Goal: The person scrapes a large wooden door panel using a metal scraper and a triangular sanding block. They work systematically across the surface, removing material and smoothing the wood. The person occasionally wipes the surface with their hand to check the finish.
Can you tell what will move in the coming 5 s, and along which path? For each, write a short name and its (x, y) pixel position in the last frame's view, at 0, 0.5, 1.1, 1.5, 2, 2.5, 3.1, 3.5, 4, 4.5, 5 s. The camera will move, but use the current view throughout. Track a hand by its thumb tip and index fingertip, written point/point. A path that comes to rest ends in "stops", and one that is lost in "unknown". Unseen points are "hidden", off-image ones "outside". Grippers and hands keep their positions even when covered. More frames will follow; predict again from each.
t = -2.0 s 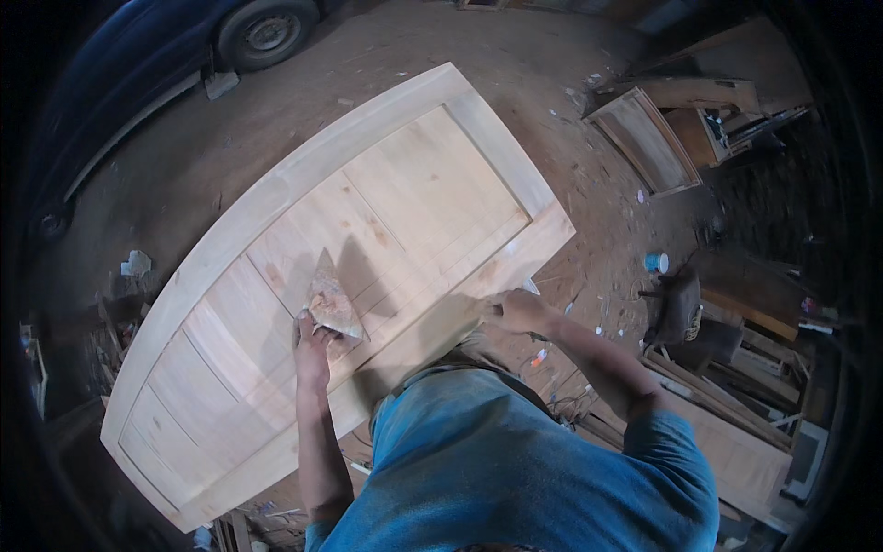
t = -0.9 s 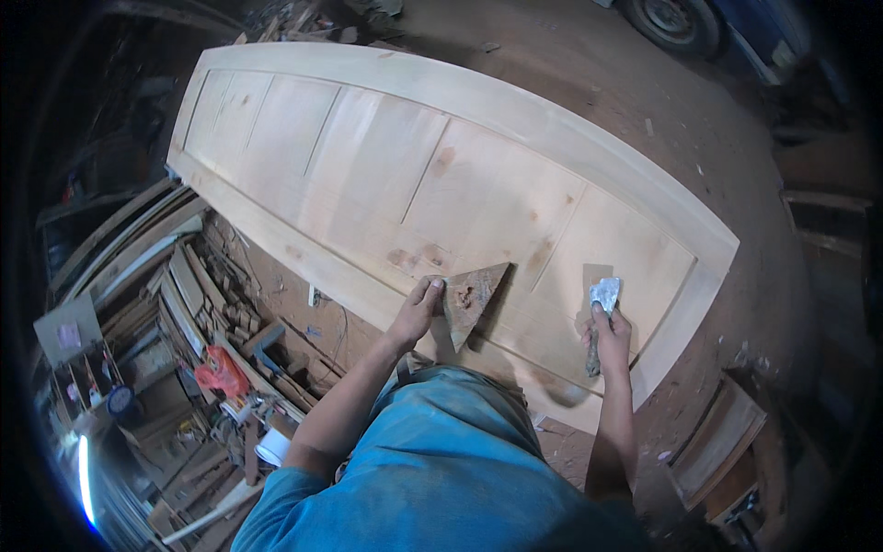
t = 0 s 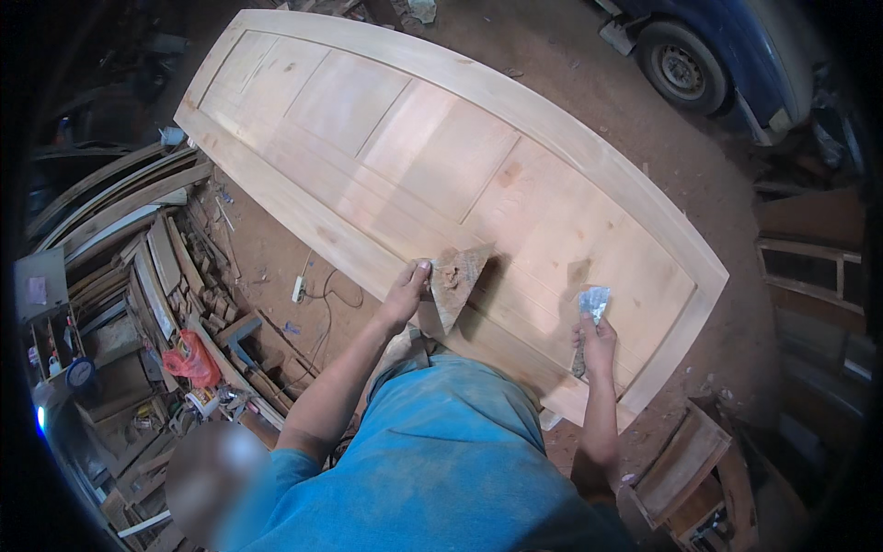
metal scraper (putty knife): (590, 316) (505, 254) (344, 167) (311, 192) (370, 172) (403, 144) (394, 126) (402, 131) (391, 130) (365, 142) (351, 105)
triangular wooden block: (457, 280) (361, 212) (291, 184) (301, 168) (290, 169) (288, 172) (289, 174) (282, 174) (273, 174) stops
left hand: (425, 262)/(437, 272) (344, 207)/(361, 214) (277, 194)/(294, 196) (291, 184)/(303, 189) (280, 181)/(295, 182) (276, 185)/(292, 184) (278, 187)/(293, 185) (271, 188)/(286, 186) (264, 189)/(278, 187) (259, 187)/(272, 187) (237, 155)/(243, 158)
right hand: (586, 314)/(579, 319) (508, 245)/(498, 251) (348, 176)/(346, 160) (331, 209)/(316, 185) (369, 184)/(373, 181) (411, 155)/(407, 133) (406, 121)/(396, 121) (409, 132)/(408, 130) (383, 138)/(406, 131) (362, 147)/(368, 149) (341, 99)/(352, 101)

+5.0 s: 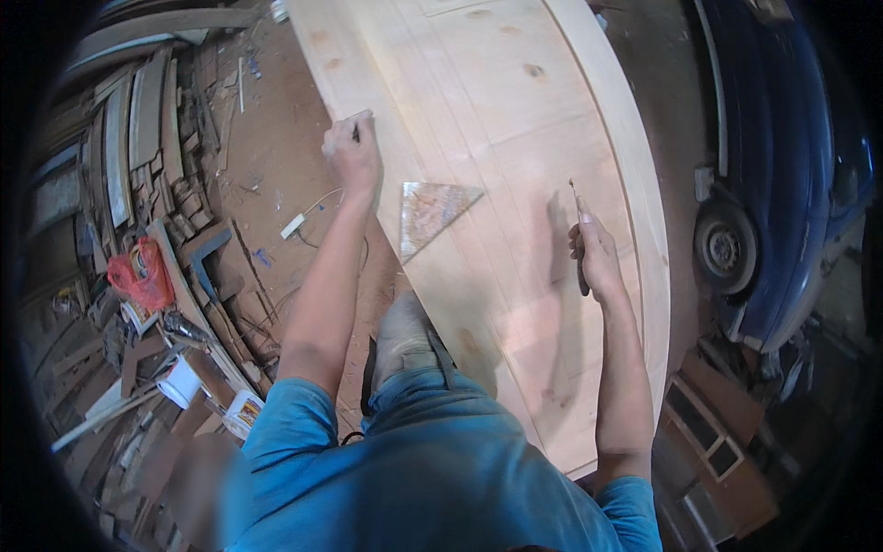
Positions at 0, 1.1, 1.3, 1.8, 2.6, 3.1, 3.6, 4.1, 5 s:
metal scraper (putty knife): (579, 225) (556, 91) (553, 107) (554, 116) (507, 93) (489, 46) (478, 36) stops
left hand: (368, 116)/(369, 120) (364, 109)/(362, 116) (365, 110)/(363, 116) (368, 106)/(366, 115) (366, 102)/(363, 109) (373, 122)/(375, 128) (343, 32)/(346, 41) stops
right hand: (581, 217)/(574, 204) (559, 110)/(578, 117) (548, 128)/(575, 135) (543, 123)/(572, 130) (514, 114)/(526, 100) (504, 107)/(510, 97) (515, 114)/(521, 110) (498, 105)/(501, 113) (471, 76)/(473, 79)

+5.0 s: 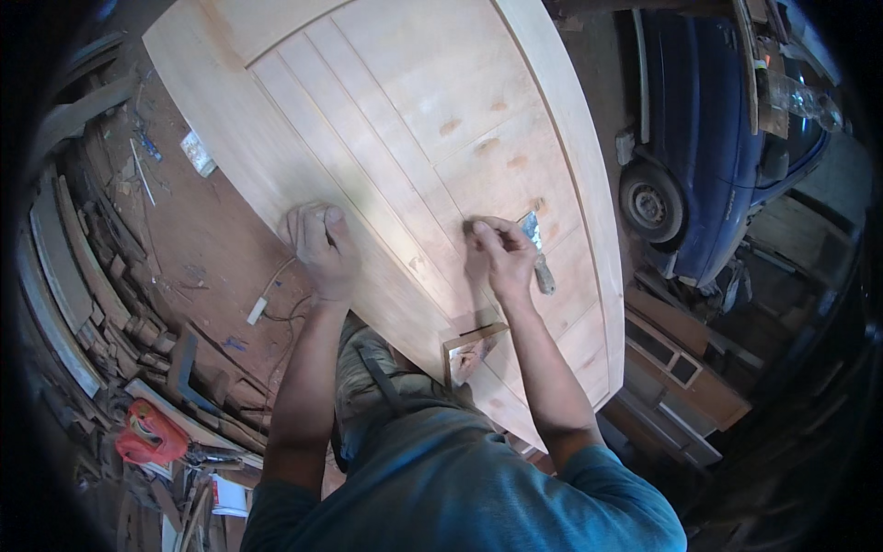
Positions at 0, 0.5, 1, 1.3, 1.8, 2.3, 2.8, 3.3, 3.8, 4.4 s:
right hand: (482, 225)/(480, 222) (532, 236)/(532, 229) (510, 193)/(509, 189) (466, 143)/(463, 137) (422, 193)/(421, 185) (423, 202)/(415, 187) (430, 216)/(432, 202) (388, 251)/(399, 225) (377, 245)/(400, 212) (379, 242)/(395, 210)

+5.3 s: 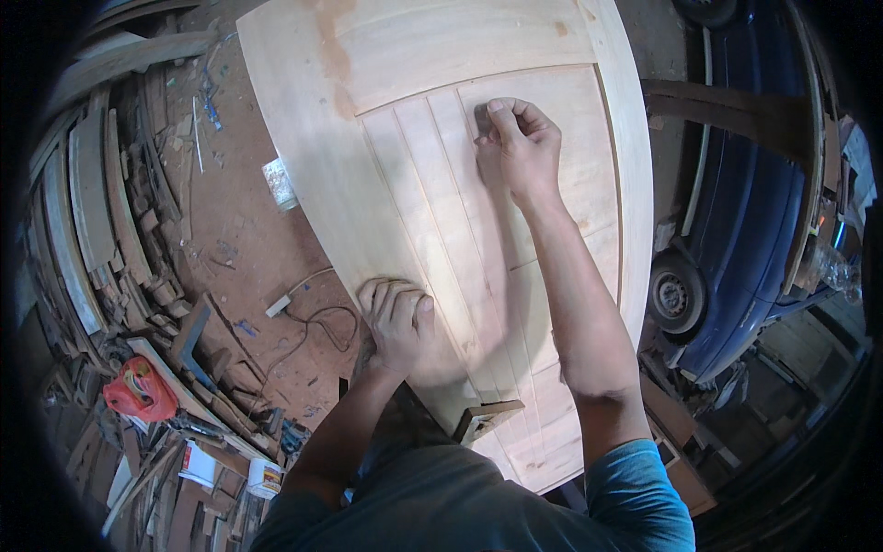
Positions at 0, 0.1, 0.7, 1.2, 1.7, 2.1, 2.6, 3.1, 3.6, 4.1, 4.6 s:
metal scraper (putty knife): (568, 351) (568, 351) (568, 351) (568, 351) (568, 351) (570, 347) (541, 245) (469, 86) (482, 86) (504, 69) (516, 95)
left hand: (428, 295)/(420, 301) (429, 295)/(421, 302) (430, 298)/(423, 304) (429, 296)/(423, 301) (424, 284)/(418, 287) (424, 271)/(417, 272) (294, 123)/(280, 118) (281, 105)/(264, 97) (287, 103)/(268, 94) (284, 106)/(268, 97) (290, 101)/(271, 93)
right hand: (495, 102)/(487, 110) (493, 98)/(487, 103) (496, 71)/(495, 56) (498, 91)/(492, 67) (551, 193)/(555, 194) (560, 352)/(578, 339) (530, 250)/(522, 239) (459, 119)/(494, 100) (480, 125)/(494, 92) (514, 109)/(509, 80) (516, 129)/(526, 108)

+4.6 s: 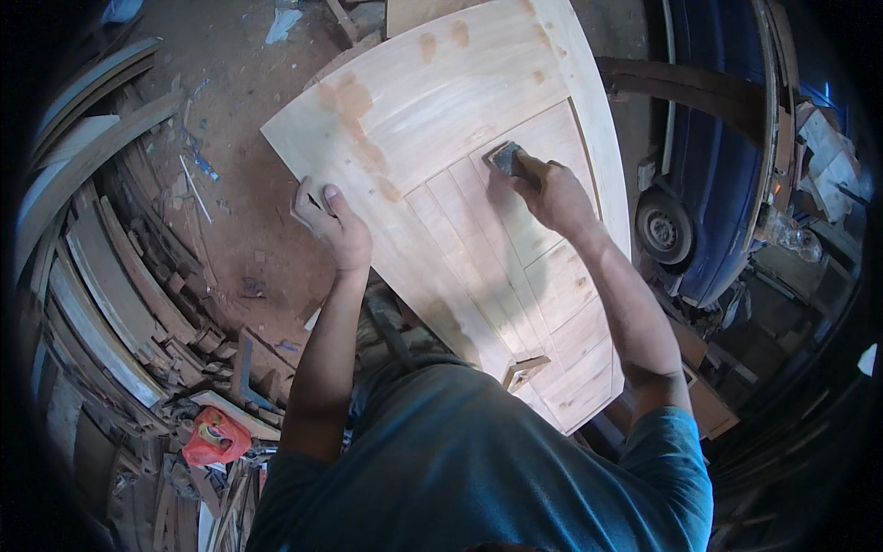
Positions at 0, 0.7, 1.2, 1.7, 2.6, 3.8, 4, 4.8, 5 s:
metal scraper (putty knife): (516, 166) (492, 171) (475, 158) (491, 136) (447, 187) (505, 149) (486, 160) (520, 233) (522, 257)
left hand: (333, 188)/(307, 179) (334, 187)/(308, 180) (330, 186)/(306, 178) (334, 183)/(308, 176) (334, 183)/(307, 175) (334, 185)/(310, 175) (334, 184)/(309, 175) (424, 195)/(418, 173) (472, 163)/(469, 143)
right hand: (515, 177)/(518, 153) (489, 187)/(498, 159) (481, 170)/(492, 162) (488, 153)/(503, 145) (439, 185)/(447, 174) (483, 128)/(504, 139) (459, 145)/(483, 155) (522, 212)/(508, 218) (522, 239)/(509, 241)

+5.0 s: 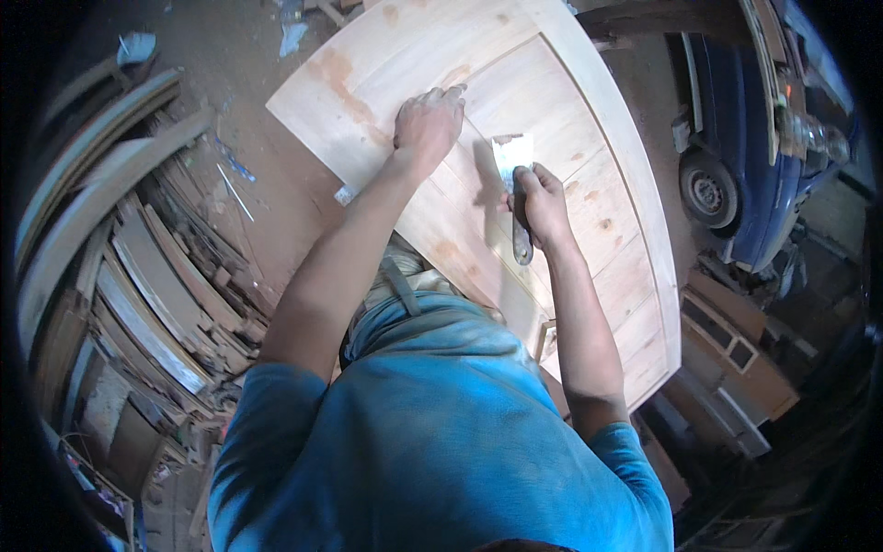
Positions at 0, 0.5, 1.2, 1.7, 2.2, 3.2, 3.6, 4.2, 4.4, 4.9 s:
metal scraper (putty knife): (517, 182) (547, 242) (533, 231) (529, 228) (518, 216) (521, 212) (514, 210) (501, 218) (501, 216) (488, 213)
left hand: (459, 106)/(456, 92) (454, 101)/(448, 85) (449, 111)/(436, 104) (414, 130)/(411, 139) (447, 112)/(438, 107) (391, 163)/(385, 157) (374, 160)/(370, 161) (337, 156)/(334, 160) (339, 153)/(336, 156) (343, 151)/(337, 154)
right hand: (519, 169)/(508, 175) (558, 229)/(544, 228) (540, 216)/(526, 221) (533, 211)/(522, 214) (520, 202)/(510, 205) (521, 201)/(511, 205) (512, 197)/(503, 201) (499, 205)/(490, 207) (500, 204)/(491, 205) (489, 207)/(482, 208)

